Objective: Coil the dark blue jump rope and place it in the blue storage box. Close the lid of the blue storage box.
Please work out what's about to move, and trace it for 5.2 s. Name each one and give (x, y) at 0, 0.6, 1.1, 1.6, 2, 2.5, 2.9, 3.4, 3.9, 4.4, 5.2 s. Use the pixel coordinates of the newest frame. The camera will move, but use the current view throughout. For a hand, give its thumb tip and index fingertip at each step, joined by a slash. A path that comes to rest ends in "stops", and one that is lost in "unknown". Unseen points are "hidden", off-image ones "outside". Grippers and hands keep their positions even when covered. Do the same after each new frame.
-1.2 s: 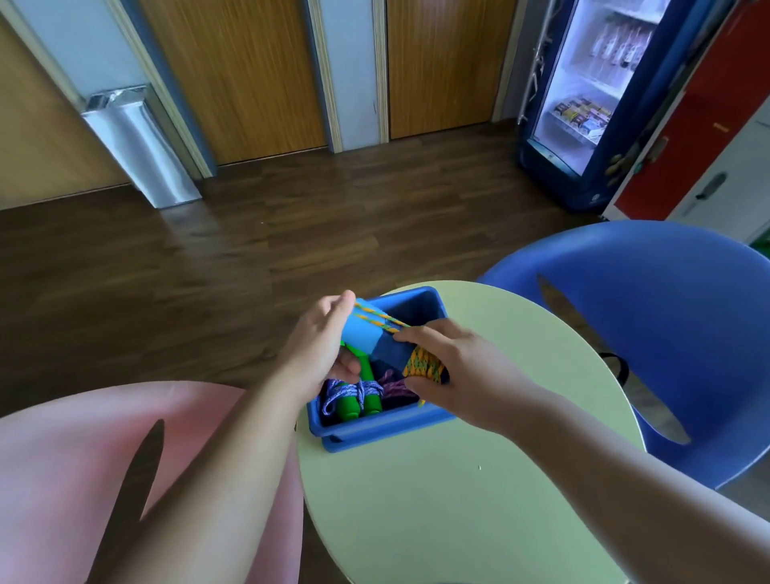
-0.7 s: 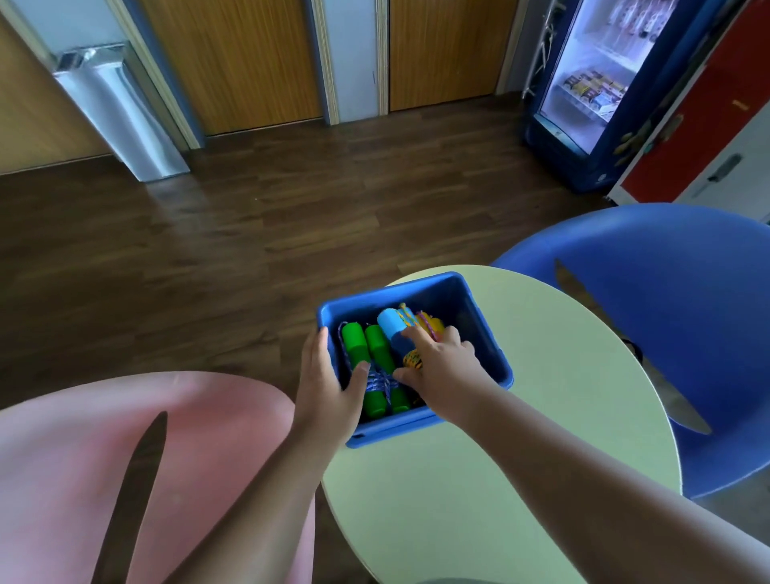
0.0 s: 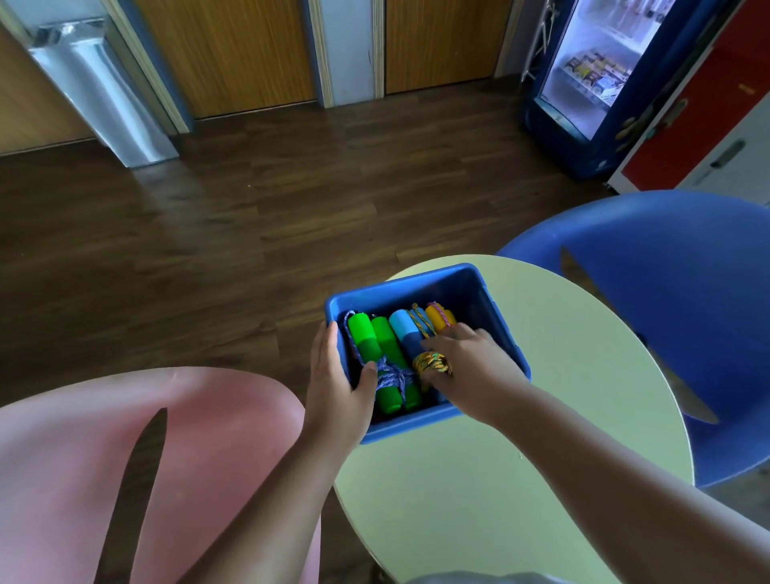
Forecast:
blue jump rope with yellow cord: (425, 352) (623, 500) (623, 500) (623, 500) (623, 500) (623, 500) (623, 500) (623, 500) (623, 500) (623, 500) hidden
blue storage box: (425, 352) (423, 352) (457, 368) (593, 474) (613, 491) (614, 497) stops
blue lid with black handle: (403, 429) (403, 429) (403, 429) (403, 429) (403, 429) (403, 429) (442, 380) (416, 371) (419, 345) (541, 366) (625, 490)
left hand: (367, 363)/(331, 323) (350, 365)/(332, 325) (377, 399)/(358, 349) (520, 526)/(492, 472) (550, 543)/(521, 494) (534, 517)/(508, 473) (420, 393)/(374, 371) (351, 385)/(340, 359) (348, 378)/(345, 346) (454, 418)/(453, 374) (546, 557)/(518, 509)
right hand: (425, 369)/(420, 337) (498, 327)/(493, 297) (535, 344)/(524, 309) (673, 437)/(652, 391) (697, 460)/(673, 413) (703, 417)/(683, 382) (528, 368)/(515, 320) (481, 360)/(472, 328) (506, 328)/(479, 297) (646, 350)/(610, 305) (724, 458)/(678, 412)

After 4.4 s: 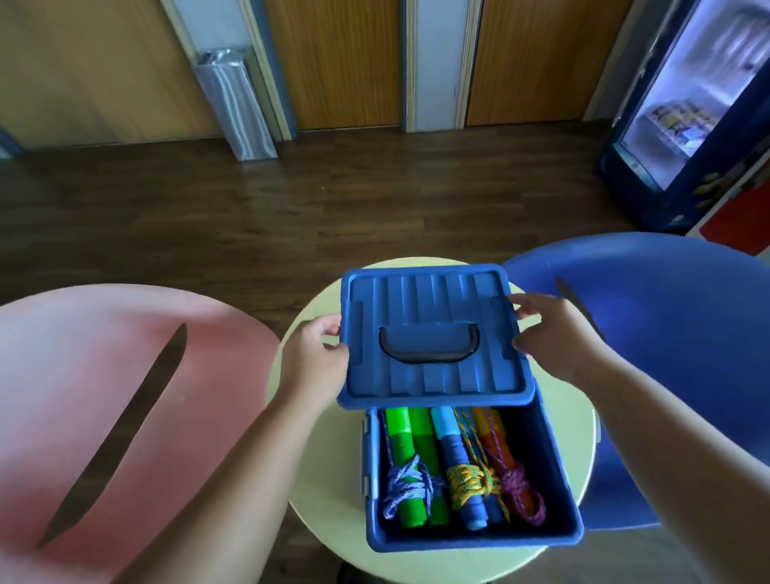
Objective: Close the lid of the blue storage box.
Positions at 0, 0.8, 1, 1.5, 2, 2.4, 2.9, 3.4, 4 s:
blue storage box: (467, 464) (467, 464) (467, 464) (467, 464) (467, 464) (467, 464) (467, 464) (450, 444) (426, 341)
blue lid with black handle: (431, 336) (466, 454) (465, 454) (463, 452) (463, 452) (463, 452) (463, 452) (451, 433) (426, 328)
left hand: (335, 347)/(346, 316) (365, 468)/(362, 430) (363, 466)/(362, 432) (365, 465)/(342, 436) (360, 466)/(363, 444) (369, 461)/(353, 427) (374, 461)/(362, 435) (435, 467)/(405, 402) (410, 344)/(387, 305)
right hand: (524, 344)/(506, 301) (569, 456)/(544, 408) (560, 458)/(546, 410) (559, 458)/(567, 416) (582, 458)/(560, 443) (561, 454)/(559, 422) (550, 450)/(547, 424) (462, 470)/(474, 413) (432, 345)/(446, 302)

